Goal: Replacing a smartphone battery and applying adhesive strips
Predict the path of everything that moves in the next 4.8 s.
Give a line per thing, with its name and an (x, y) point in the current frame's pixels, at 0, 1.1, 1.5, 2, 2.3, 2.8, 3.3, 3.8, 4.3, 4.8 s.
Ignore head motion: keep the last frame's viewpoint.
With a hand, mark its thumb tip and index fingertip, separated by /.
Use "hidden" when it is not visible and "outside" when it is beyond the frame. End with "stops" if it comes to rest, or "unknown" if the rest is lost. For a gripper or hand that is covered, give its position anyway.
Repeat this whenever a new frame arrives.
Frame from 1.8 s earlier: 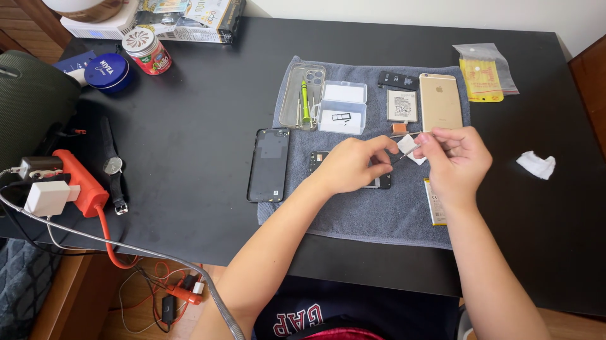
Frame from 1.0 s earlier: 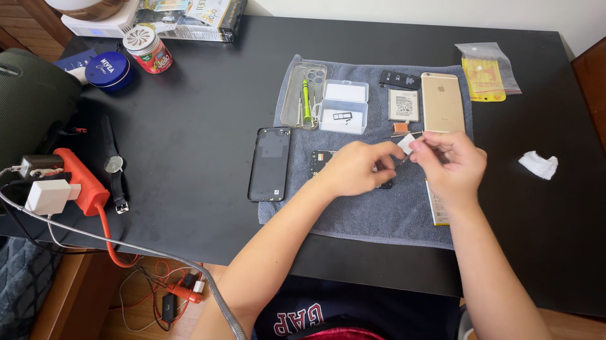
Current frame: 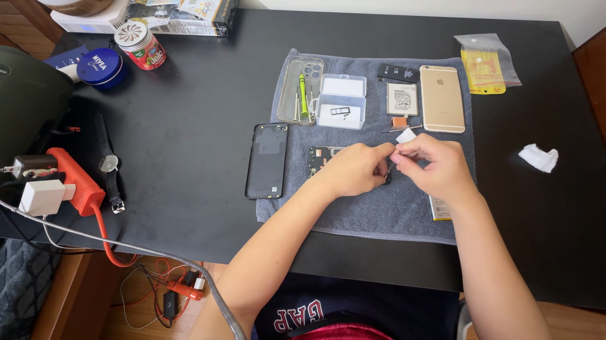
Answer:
left hand: (380, 180)/(386, 167) (353, 157)/(365, 151) (329, 158)/(331, 154) (339, 162)/(343, 155) (350, 166)/(357, 159) (354, 171)/(362, 164) (361, 173)/(370, 167) (361, 172)/(370, 167) (360, 169)/(366, 164) (360, 171)/(367, 155)
right hand: (397, 156)/(397, 148) (390, 166)/(390, 165) (386, 167)/(386, 166) (388, 168)/(386, 164) (390, 167)/(389, 164) (389, 168)/(387, 164) (392, 166)/(386, 161) (394, 168)/(394, 162) (390, 162)/(390, 158) (389, 166)/(392, 162)

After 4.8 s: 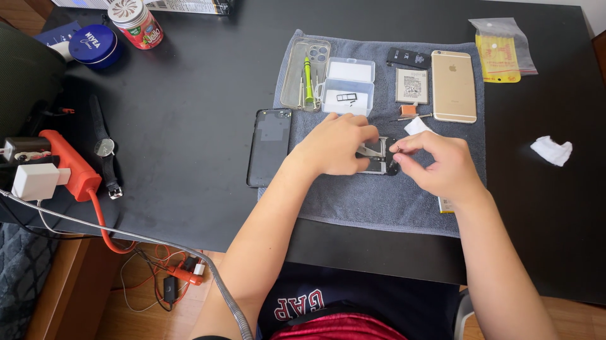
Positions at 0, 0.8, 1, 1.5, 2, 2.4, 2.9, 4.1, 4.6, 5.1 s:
small silver screwdriver: (398, 152) (397, 153) (399, 152) (398, 152) (398, 151) (399, 151) (398, 148) (399, 146) (424, 146) (421, 143)
left hand: (365, 161)/(373, 144) (370, 180)/(380, 139) (369, 179)/(378, 139) (370, 178)/(378, 140) (370, 178)/(379, 140) (370, 178)/(379, 139) (370, 178)/(379, 139) (370, 178)/(378, 139) (371, 149)/(372, 121) (325, 111)/(328, 119)
right hand: (396, 156)/(399, 152) (396, 157)/(398, 153) (398, 155)/(402, 154) (397, 154)/(402, 153) (399, 154)/(402, 152) (401, 154)/(405, 152) (401, 152)/(402, 149) (400, 149)/(402, 143) (426, 128)/(434, 124) (423, 128)/(429, 125)

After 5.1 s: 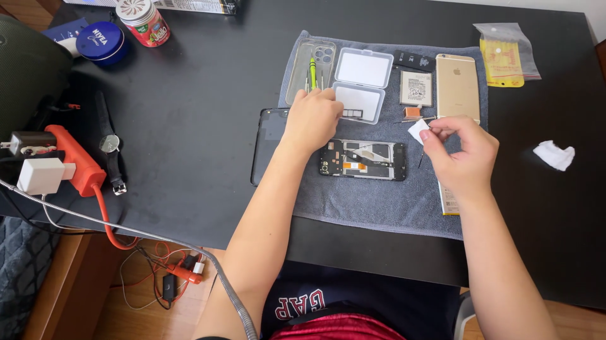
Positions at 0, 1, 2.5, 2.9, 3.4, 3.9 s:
clear plastic parts box: (360, 85) (359, 99) (367, 99) stops
left hand: (328, 112)/(331, 121) (339, 117)/(344, 122) (338, 105)/(344, 105) stops

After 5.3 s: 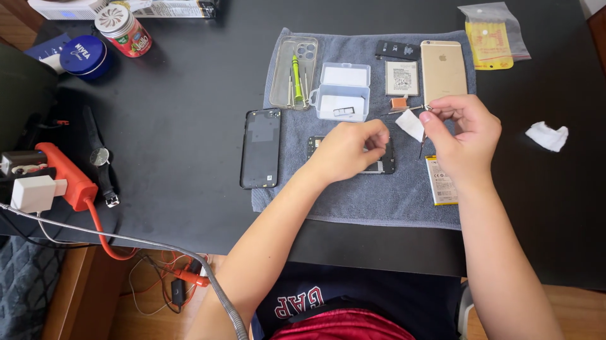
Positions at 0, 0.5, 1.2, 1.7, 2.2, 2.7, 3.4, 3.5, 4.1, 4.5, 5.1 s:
small silver screwdriver: (423, 135) (413, 129) (411, 129) (410, 130) (404, 143) (400, 145) stops
left hand: (379, 151)/(382, 145) (387, 152)/(391, 140) (389, 150)/(392, 136) (392, 150)/(395, 138) (390, 165)/(393, 155) (386, 165)/(391, 157) (376, 179)/(382, 138) (376, 179)/(382, 135) (381, 176)/(388, 146) stops
right hand: (425, 113)/(433, 107) (422, 111)/(437, 108) (422, 112)/(436, 110) (421, 112)/(436, 111) (405, 137)/(406, 137) (406, 141)/(404, 143) (402, 149)/(401, 147) (401, 149)/(403, 147) (400, 149)/(415, 150) stops

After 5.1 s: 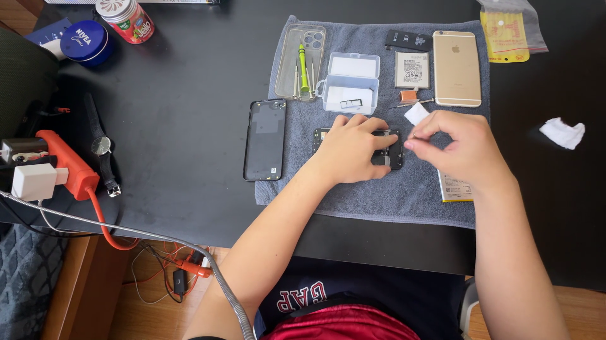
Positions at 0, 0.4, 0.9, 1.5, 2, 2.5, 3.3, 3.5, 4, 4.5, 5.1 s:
small silver screwdriver: (409, 140) (407, 140) (408, 140) (408, 137) (409, 136) (412, 134) (406, 126) (399, 130) (385, 133) (377, 133) (377, 133)
opened black smartphone: (358, 149) (358, 149) (357, 149) (358, 149) (358, 149) (358, 149) (364, 163) stops
left hand: (388, 170)/(396, 141) (388, 171)/(396, 140) (387, 171)/(396, 140) (387, 170)/(395, 141) (388, 170)/(396, 141) (388, 171)/(396, 136) (336, 121)/(331, 124) (327, 128)/(319, 128) (336, 152)/(330, 129) (352, 144)/(357, 126) (354, 143)/(356, 123)
right hand: (408, 144)/(422, 143) (408, 143)/(425, 142) (409, 144)/(425, 144) (410, 143)/(414, 140) (410, 141)/(422, 141) (409, 138)/(416, 134) (417, 129)/(429, 135) (410, 135)/(420, 141) (400, 137)/(410, 141) (382, 161)/(372, 154) (377, 166)/(370, 156)

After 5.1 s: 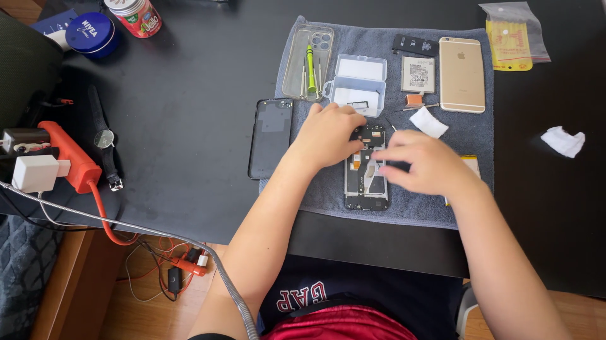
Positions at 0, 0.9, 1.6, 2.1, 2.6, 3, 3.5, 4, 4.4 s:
white battery with yellow edges: (465, 173) (457, 180) (455, 183) (438, 162) (380, 163) (369, 166) (369, 169) stops
left hand: (360, 144)/(362, 125) (335, 120)/(333, 126) (337, 120)/(331, 125) (354, 141)/(346, 128) (351, 139)/(351, 123) (349, 139)/(352, 122) (348, 139)/(350, 123) (354, 144)/(351, 122) (357, 148)/(352, 130)
right hand: (382, 168)/(376, 158) (443, 170)/(460, 150) (445, 175)/(452, 164) (453, 150)/(446, 133) (397, 154)/(392, 134) (384, 157)/(379, 138) (385, 161)/(377, 144) (388, 157)/(382, 142) (434, 124)/(440, 108)

